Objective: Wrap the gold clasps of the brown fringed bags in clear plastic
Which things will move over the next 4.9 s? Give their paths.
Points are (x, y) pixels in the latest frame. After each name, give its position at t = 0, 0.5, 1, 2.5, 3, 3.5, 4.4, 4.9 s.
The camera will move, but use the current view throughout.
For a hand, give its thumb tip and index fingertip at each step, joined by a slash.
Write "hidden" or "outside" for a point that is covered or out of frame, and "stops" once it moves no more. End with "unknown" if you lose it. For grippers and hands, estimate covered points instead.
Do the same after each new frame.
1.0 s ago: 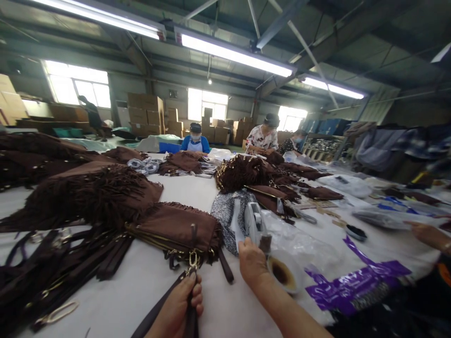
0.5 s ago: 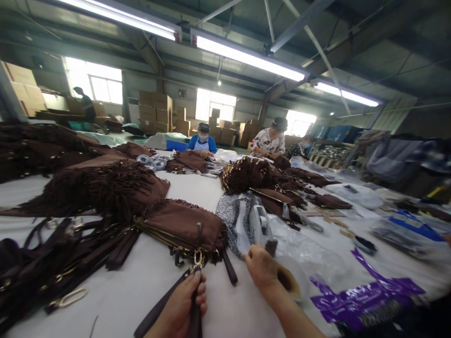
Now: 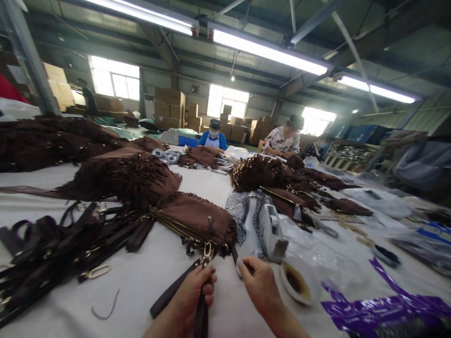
brown wrist strap with gold clasp: (202, 305) (197, 308) (199, 309) (211, 268) (213, 277) (216, 292) (218, 299) (222, 299)
long clear plastic sleeve: (245, 252) (212, 261) (215, 264) (226, 298) (223, 294) (219, 311) (213, 280) (213, 266)
left hand: (213, 265)/(212, 270) (214, 272)/(211, 268) (213, 275)/(214, 277) (216, 273)/(219, 271) (222, 293)/(224, 288) (209, 249)/(212, 251) (212, 254)/(208, 259) (213, 256)/(210, 259)
right hand: (239, 262)/(239, 271) (218, 251)/(218, 264) (218, 262)/(222, 272) (227, 293)/(227, 305) (220, 298)/(218, 296) (217, 297)/(221, 316) unknown

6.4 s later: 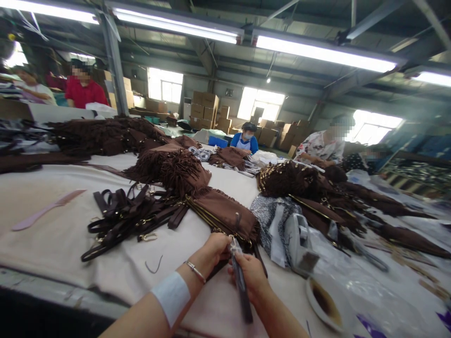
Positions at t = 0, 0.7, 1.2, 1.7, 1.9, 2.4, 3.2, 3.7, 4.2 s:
brown wrist strap with gold clasp: (241, 286) (235, 278) (235, 281) (216, 289) (214, 291) (217, 281) (209, 286) (208, 295) (208, 286)
long clear plastic sleeve: (235, 250) (233, 263) (235, 274) (216, 289) (214, 291) (217, 281) (209, 286) (208, 295) (208, 286)
left hand: (235, 241)/(234, 242) (229, 234)/(230, 238) (236, 240)/(236, 254) (232, 245)/(233, 250) (235, 248)/(237, 250) (236, 253)/(232, 259) (231, 261)/(227, 263) (226, 257)/(226, 267) (225, 251)/(226, 260)
right hand: (235, 248)/(233, 259) (233, 262)/(232, 270) (231, 270)/(232, 275) (242, 260)/(239, 259) (236, 244)/(233, 242) (238, 236)/(239, 241) (229, 252)/(230, 256) (227, 251)/(219, 246) (231, 248)/(225, 245)

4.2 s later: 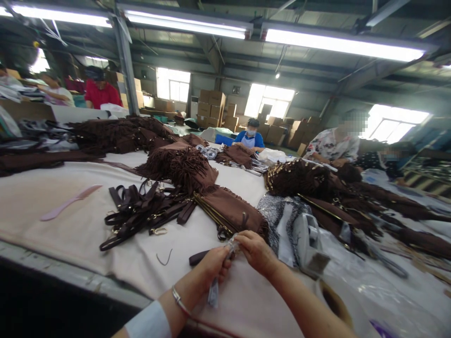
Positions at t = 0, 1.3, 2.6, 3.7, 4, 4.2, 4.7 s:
brown wrist strap with gold clasp: (216, 280) (211, 275) (214, 279) (228, 251) (229, 253) (229, 253) (228, 258)
long clear plastic sleeve: (216, 280) (213, 273) (214, 279) (233, 243) (233, 244) (233, 245) (232, 248)
piece of clear tape: hidden hidden hidden (319, 242) (323, 251) (317, 255) (269, 253)
right hand: (238, 245)/(232, 241) (246, 237)/(241, 234) (232, 242)/(234, 247) (318, 243)/(320, 247) (327, 253)/(324, 259) (321, 260)/(319, 264) (273, 263)/(272, 271)

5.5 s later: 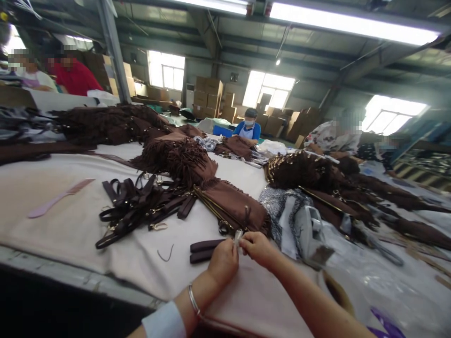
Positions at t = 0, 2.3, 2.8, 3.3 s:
brown wrist strap with gold clasp: (230, 261) (224, 283) (224, 281) (234, 285)
long clear plastic sleeve: (235, 247) (224, 283) (224, 281) (234, 285)
right hand: (241, 242)/(244, 252) (236, 252)/(239, 256) (238, 246)/(234, 248) (234, 245)/(240, 250)

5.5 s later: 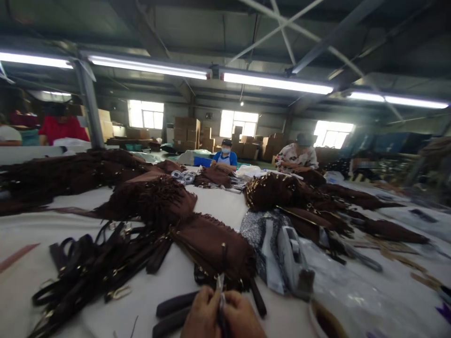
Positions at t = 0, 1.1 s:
brown wrist strap with gold clasp: (221, 315) (178, 293)
long clear plastic sleeve: (221, 305) (178, 293)
right hand: (217, 306)/(213, 301) (237, 288)/(236, 299)

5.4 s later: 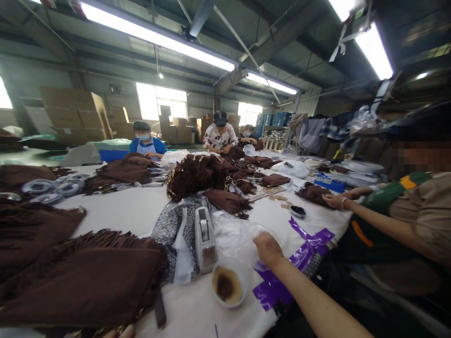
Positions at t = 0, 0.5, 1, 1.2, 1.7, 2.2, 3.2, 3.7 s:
small clear plastic sleeve: (251, 242) (258, 244) (161, 321) outside outside outside outside outside
right hand: (258, 243)/(256, 245) (265, 241)/(264, 246) (170, 326)/(176, 301) outside/(141, 323) (192, 324)/(195, 300) (176, 322)/outside outside outside

